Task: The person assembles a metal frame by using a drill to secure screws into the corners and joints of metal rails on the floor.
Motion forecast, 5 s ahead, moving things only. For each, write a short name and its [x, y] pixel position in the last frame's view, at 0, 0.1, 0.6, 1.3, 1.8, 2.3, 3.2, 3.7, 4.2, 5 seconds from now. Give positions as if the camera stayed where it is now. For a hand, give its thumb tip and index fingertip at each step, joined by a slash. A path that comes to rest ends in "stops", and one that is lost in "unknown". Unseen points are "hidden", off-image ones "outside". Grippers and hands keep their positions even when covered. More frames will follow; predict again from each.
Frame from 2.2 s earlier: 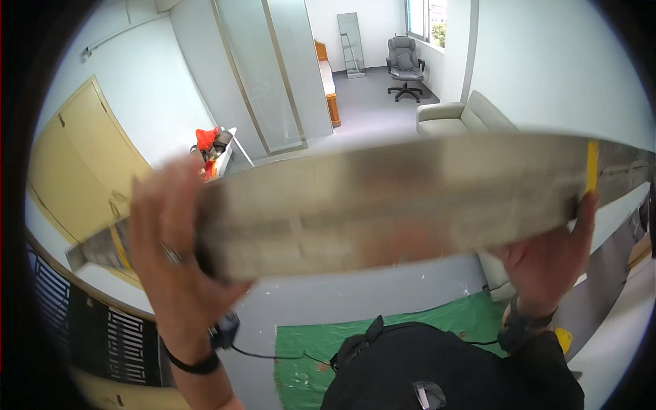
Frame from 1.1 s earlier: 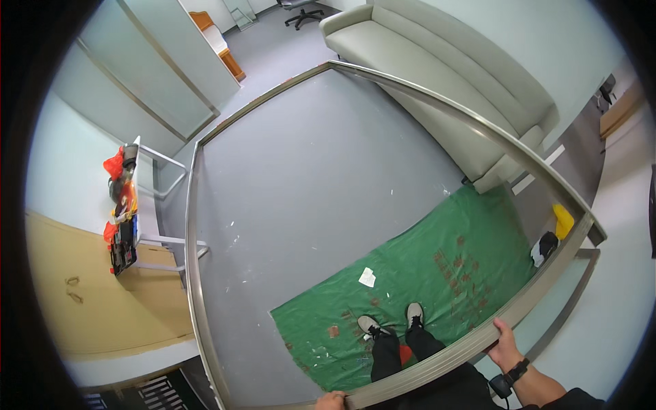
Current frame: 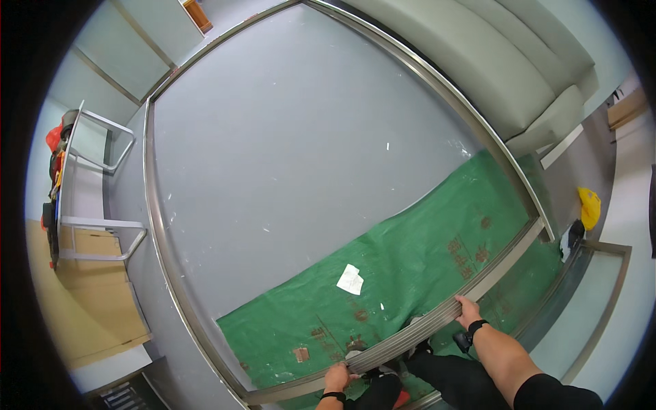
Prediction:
rectangular metal frame: [405, 338] [397, 330] [391, 305] [231, 25] stops
teal and red cordless drill: hidden hidden hidden hidden [58, 233] [58, 233] [63, 234] [51, 223] [45, 154] [71, 98]
left hand: [358, 376]/[343, 367] [352, 365]/[338, 357] [357, 337]/[346, 331] [300, 389]/[286, 382] outside [147, 357]/[157, 358] [60, 229]/[65, 239] [49, 212]/[55, 221] [42, 167]/[46, 173] [56, 237]/[58, 246]
right hand: [457, 295]/[458, 296] [450, 288]/[449, 290] [446, 265]/[448, 265] [511, 325]/[509, 319] [535, 287]/[532, 291] [359, 145]/[362, 144] [197, 34]/[205, 37] [76, 96]/[88, 95] unknown

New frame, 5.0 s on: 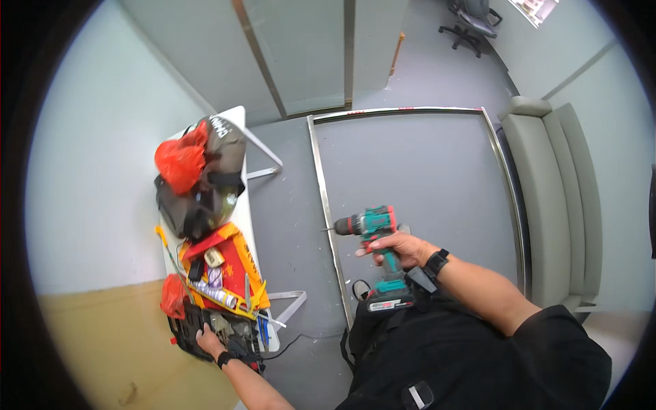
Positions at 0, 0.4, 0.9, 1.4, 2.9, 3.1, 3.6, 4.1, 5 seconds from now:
rectangular metal frame: [400, 111] [400, 111] [400, 111] [400, 111] [400, 111] [400, 111] [400, 111] [418, 141] [417, 138]
teal and red cordless drill: [379, 236] [467, 178] [523, 155] [516, 164] [538, 63] [537, 78] [517, 104] [515, 114] [512, 120]
left hand: [209, 313]/[206, 318] [267, 237]/[258, 235] [377, 144]/[369, 146] [437, 55]/[433, 55] [538, 62]/[535, 65] [535, 75]/[533, 78] [514, 99]/[514, 100] [512, 110]/[512, 111] [509, 114]/[510, 117]
right hand: [379, 241]/[371, 240] [459, 177]/[454, 181] [516, 157]/[518, 159] [509, 164]/[511, 167] [532, 56]/[535, 66] [531, 66]/[535, 77] [491, 105]/[490, 112] [490, 118]/[490, 121] [494, 111]/[496, 121]

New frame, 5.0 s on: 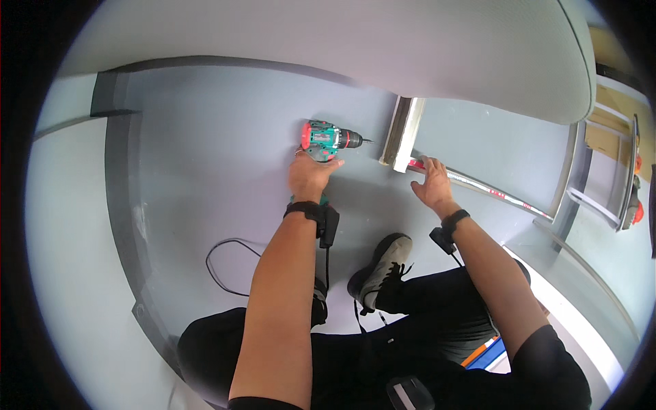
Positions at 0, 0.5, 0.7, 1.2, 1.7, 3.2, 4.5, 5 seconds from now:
teal and red cordless drill: [322, 147] [335, 147] [335, 146] [333, 146] [333, 148] [339, 148] stops
left hand: [339, 163]/[314, 157] [341, 168]/[320, 159] [341, 166]/[319, 159] [347, 160]/[324, 157] [344, 161]/[330, 161] [350, 173]/[338, 162] [347, 165]/[321, 152] [345, 166]/[317, 154]
right hand: [414, 182]/[422, 155] [410, 185]/[419, 158] [410, 186]/[420, 158] [409, 186]/[418, 158] [409, 184]/[418, 154] [408, 184]/[419, 156] [412, 169]/[414, 159] [410, 168]/[408, 160]

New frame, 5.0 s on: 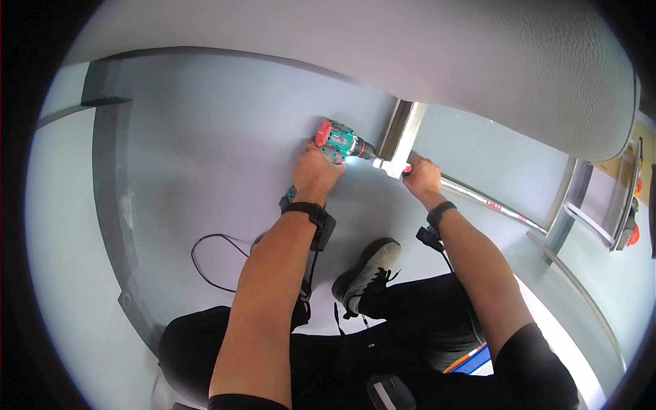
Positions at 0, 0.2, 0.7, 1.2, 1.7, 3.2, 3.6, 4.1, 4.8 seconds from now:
rectangular metal frame: [453, 187] [452, 183] [453, 187] [459, 188] [465, 193] [464, 191] stops
teal and red cordless drill: [335, 143] [332, 142] [329, 149] [336, 142] [337, 142] [324, 143] [281, 138] [270, 151] [270, 151]
left hand: [340, 166]/[312, 151] [341, 166]/[312, 154] [338, 168]/[313, 158] [341, 163]/[312, 150] [338, 167]/[309, 153] [328, 164]/[301, 154] [288, 158]/[264, 147] [380, 160]/[374, 152] [368, 146]/[367, 154]

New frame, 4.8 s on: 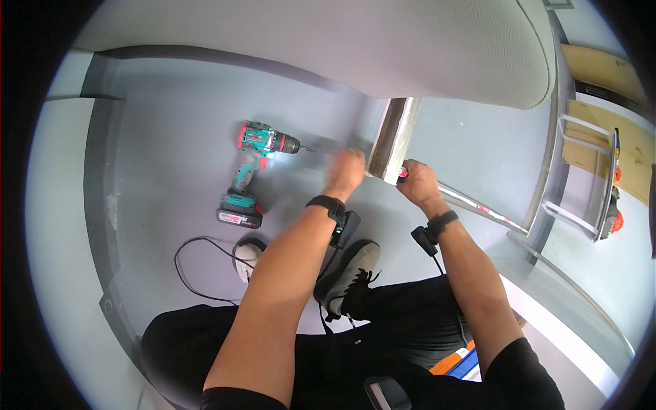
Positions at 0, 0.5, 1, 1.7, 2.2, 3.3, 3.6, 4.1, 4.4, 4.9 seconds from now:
rectangular metal frame: [451, 193] [404, 148] [424, 153] [457, 150] [483, 143] [476, 144] [472, 110] [422, 139] [425, 182] [411, 182]
teal and red cordless drill: [253, 157] [253, 157] [255, 148] [318, 156] [341, 154] [337, 155] [349, 156] [327, 146] [305, 149] [299, 148]
left hand: [355, 152]/[353, 161] [300, 155]/[297, 157] [263, 166]/[237, 149] [319, 173]/[291, 149] [336, 175]/[312, 139] [334, 178]/[310, 140] [340, 179]/[319, 141] [317, 167]/[303, 154] [310, 164]/[285, 156] [306, 163]/[280, 154]
right hand: [400, 177]/[399, 171] [403, 181]/[404, 173] [404, 184]/[411, 176] [408, 190]/[411, 173] [411, 193]/[415, 174] [410, 193]/[415, 175] [407, 191]/[412, 174] [393, 175]/[397, 167] [369, 166]/[371, 160] [361, 167]/[363, 162]

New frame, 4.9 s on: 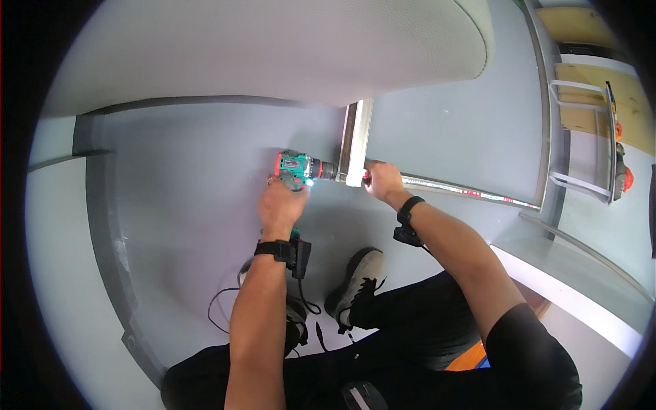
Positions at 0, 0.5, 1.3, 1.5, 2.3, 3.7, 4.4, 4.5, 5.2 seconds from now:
rectangular metal frame: [420, 183] [422, 183] [423, 184] [423, 185] [453, 185] [556, 120] stops
teal and red cordless drill: [294, 174] [294, 175] [292, 174] [276, 176] [238, 198] hidden [620, 129] [619, 133] [586, 204]
left hand: [305, 190]/[275, 184] [303, 190]/[275, 185] [301, 189]/[275, 186] [288, 191]/[263, 189] [255, 215]/[236, 194] unknown
right hand: [366, 180]/[368, 174] [367, 184]/[367, 178] [371, 185]/[373, 178] [372, 184]/[373, 176] [375, 184]/[377, 183] [581, 292]/[571, 294] [594, 231]/[590, 232] [595, 228]/[590, 228] [580, 207]/[575, 208]

